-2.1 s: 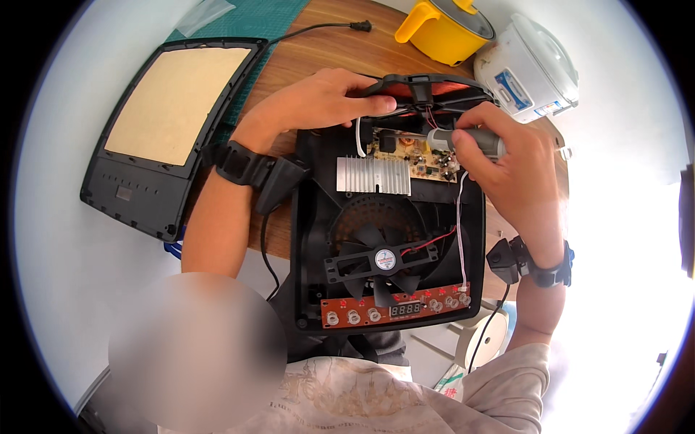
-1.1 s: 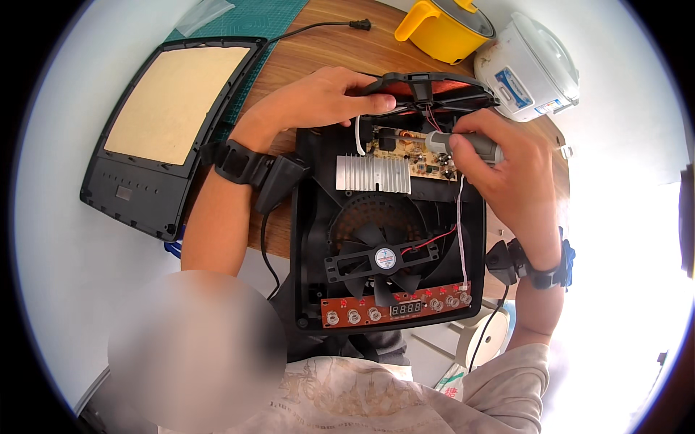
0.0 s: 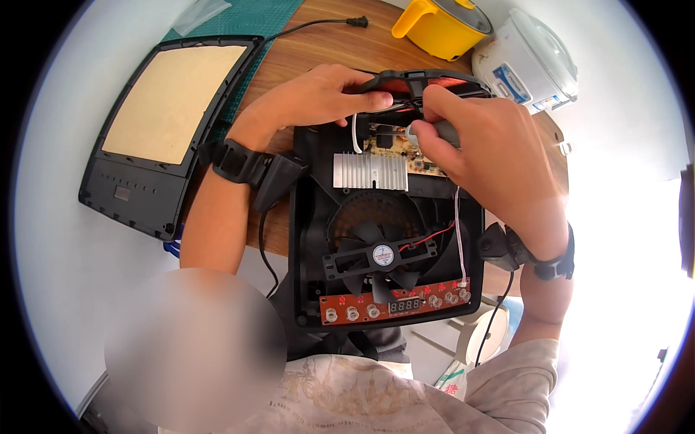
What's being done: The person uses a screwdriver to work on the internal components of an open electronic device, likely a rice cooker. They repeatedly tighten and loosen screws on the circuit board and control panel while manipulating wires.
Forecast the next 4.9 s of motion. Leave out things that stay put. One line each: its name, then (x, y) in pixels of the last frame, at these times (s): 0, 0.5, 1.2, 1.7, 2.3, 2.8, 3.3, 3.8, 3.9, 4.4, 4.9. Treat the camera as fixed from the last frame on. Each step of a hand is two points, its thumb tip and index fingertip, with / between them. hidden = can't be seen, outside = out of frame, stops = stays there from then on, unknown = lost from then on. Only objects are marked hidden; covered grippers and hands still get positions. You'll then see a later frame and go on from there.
gray-handled screwdriver: (426, 131) (433, 121) (445, 125) (447, 139) (447, 140) (445, 141) (429, 125) (425, 113) (421, 110) (460, 133) (446, 146)
left hand: (393, 104)/(380, 103) (394, 98)/(376, 105) (397, 99)/(372, 108) (393, 103)/(367, 109) (397, 105)/(373, 106) (398, 105)/(375, 106) (396, 105)/(371, 109) (392, 100)/(372, 104) (389, 98)/(373, 102) (394, 103)/(361, 104) (393, 107)/(359, 108)
right hand: (424, 124)/(442, 120) (442, 119)/(446, 111) (466, 134)/(458, 122) (462, 133)/(461, 127) (462, 131)/(462, 126) (459, 134)/(460, 131) (437, 117)/(442, 110) (455, 121)/(438, 109) (454, 120)/(441, 108) (478, 149)/(472, 132) (458, 147)/(458, 138)

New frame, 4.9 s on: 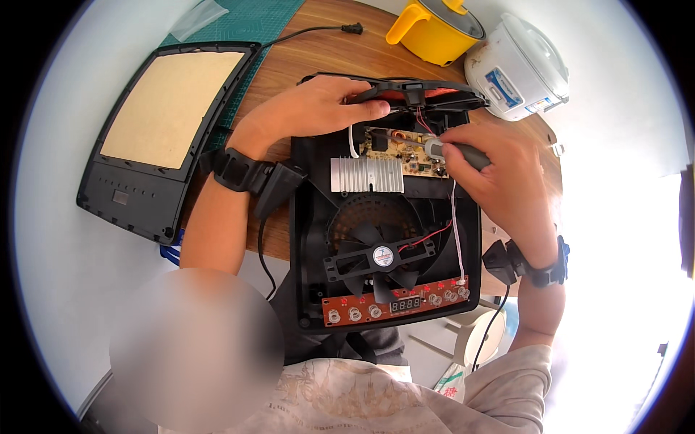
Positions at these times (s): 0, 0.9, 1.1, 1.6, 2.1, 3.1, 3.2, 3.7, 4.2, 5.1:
gray-handled screwdriver: (440, 150) (432, 142) (431, 134) (425, 126) (429, 125) (434, 149) (434, 148) (419, 135) (424, 127) (437, 142)
right hand: (451, 150)/(451, 141) (447, 139)/(445, 135) (445, 129)/(444, 125) (450, 127)/(441, 119) (458, 140)/(442, 126) (443, 147)/(445, 142) (443, 146)/(445, 144) (431, 130)/(439, 138) (451, 128)/(442, 126) (448, 133)/(454, 132)

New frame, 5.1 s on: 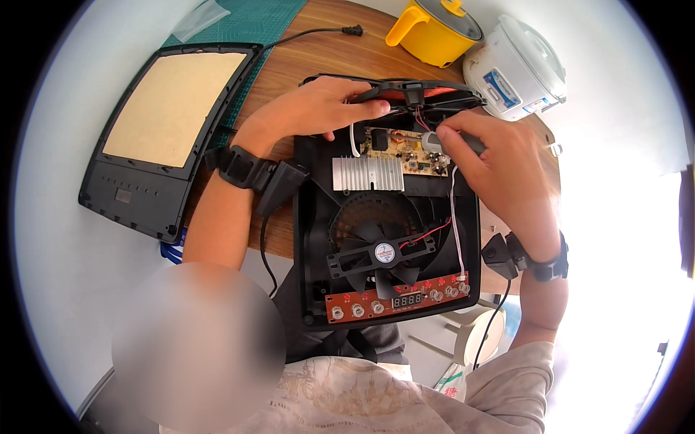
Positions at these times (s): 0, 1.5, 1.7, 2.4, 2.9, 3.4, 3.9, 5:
gray-handled screwdriver: (435, 141) (422, 123) (418, 122) (441, 135) (435, 139) (434, 138) (436, 142) (415, 124)
left hand: (392, 109)/(365, 115) (389, 107)/(364, 115) (387, 106)/(366, 111) (392, 108)/(357, 119) (390, 108)/(353, 118) (389, 109)/(352, 118) (392, 108)/(351, 119) (387, 105)/(361, 113)
right hand: (446, 133)/(452, 132) (451, 127)/(436, 121) (453, 130)/(434, 121) (453, 129)/(461, 125) (445, 131)/(455, 130) (445, 131)/(455, 128) (445, 137)/(452, 131) (434, 137)/(423, 108)

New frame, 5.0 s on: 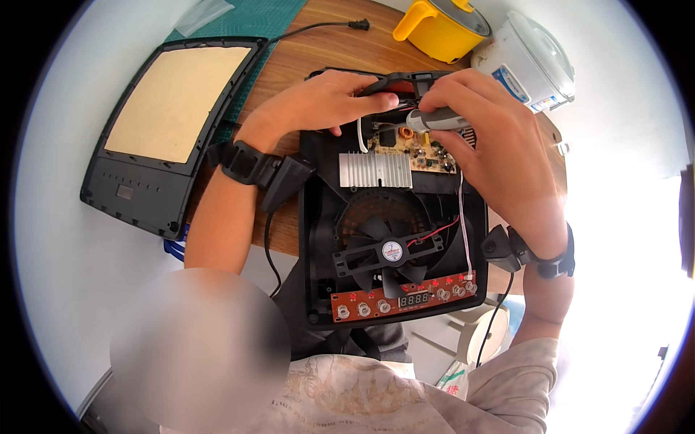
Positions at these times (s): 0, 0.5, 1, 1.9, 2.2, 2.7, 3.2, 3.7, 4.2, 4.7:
gray-handled screwdriver: (426, 120) (438, 128) (448, 131) (447, 135) (447, 135) (433, 128) (429, 108) (438, 103) (448, 100) (451, 104)
left hand: (396, 100)/(369, 108) (399, 102)/(361, 113) (399, 103)/(358, 113) (399, 103)/(361, 111) (398, 103)/(354, 113) (394, 102)/(367, 108) (399, 104)/(378, 111) (391, 105)/(373, 110) (391, 100)/(362, 112) (393, 93)/(372, 107)
right hand: (445, 134)/(435, 104) (445, 126)/(466, 108) (466, 137)/(478, 117) (464, 142)/(473, 123) (465, 145)/(472, 126) (437, 136)/(454, 114) (429, 113)/(447, 87) (445, 110)/(458, 81) (448, 97)/(474, 81) (451, 94)/(476, 88)

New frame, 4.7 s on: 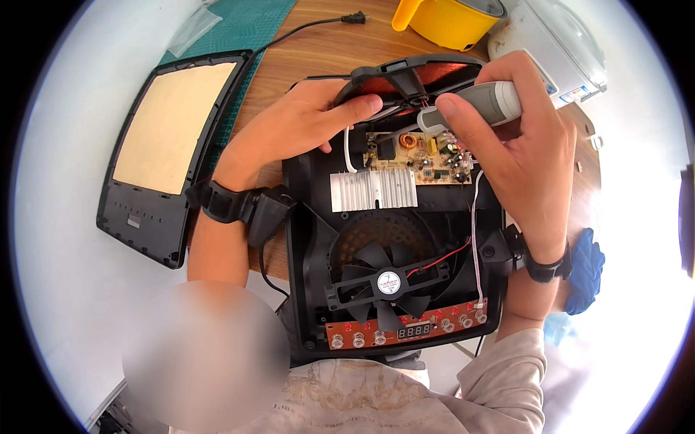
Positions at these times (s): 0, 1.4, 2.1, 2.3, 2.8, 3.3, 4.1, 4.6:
gray-handled screwdriver: (445, 114) (439, 115) (435, 115) (431, 112) (426, 102) (419, 101) (435, 118) (436, 119)
left hand: (381, 100)/(366, 115) (380, 102)/(366, 114) (379, 102)/(367, 112) (380, 103)/(365, 114) (378, 107)/(360, 116) (378, 105)/(361, 115) (372, 97)/(360, 110) (371, 96)/(366, 99)
right hand: (444, 101)/(479, 89) (439, 105)/(470, 89) (431, 108)/(467, 80) (430, 97)/(467, 72) (435, 102)/(478, 61) (445, 98)/(467, 53) (444, 110)/(458, 77) (449, 110)/(464, 80)

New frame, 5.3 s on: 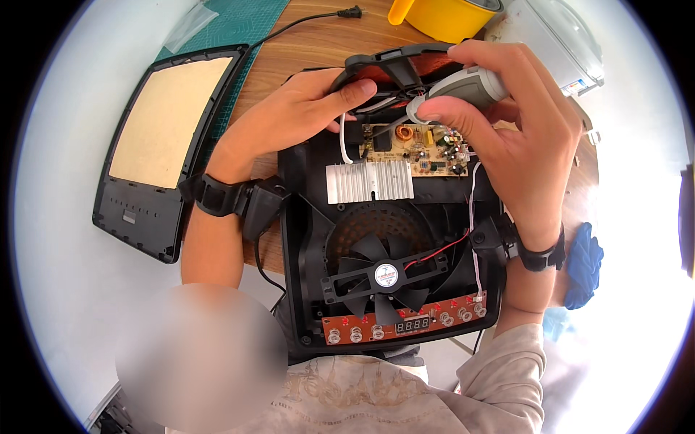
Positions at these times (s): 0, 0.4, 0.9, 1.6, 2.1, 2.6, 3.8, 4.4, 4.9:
gray-handled screwdriver: (437, 99) (437, 105) (438, 104) (437, 104) (435, 104) (431, 94) (399, 90) (399, 86) (396, 83)
left hand: (378, 91)/(361, 100) (378, 88)/(357, 103) (377, 89)/(359, 100) (375, 86)/(368, 97) (378, 87)/(368, 97) (377, 85)/(368, 99) (377, 85)/(377, 91) (383, 84)/(371, 100) (382, 81)/(360, 108)
right hand: (432, 95)/(454, 59) (441, 108)/(454, 70) (440, 102)/(455, 67) (440, 104)/(453, 68) (431, 104)/(457, 64) (434, 99)/(456, 42) (418, 78)/(452, 59) (414, 67)/(446, 43) (419, 78)/(434, 30)

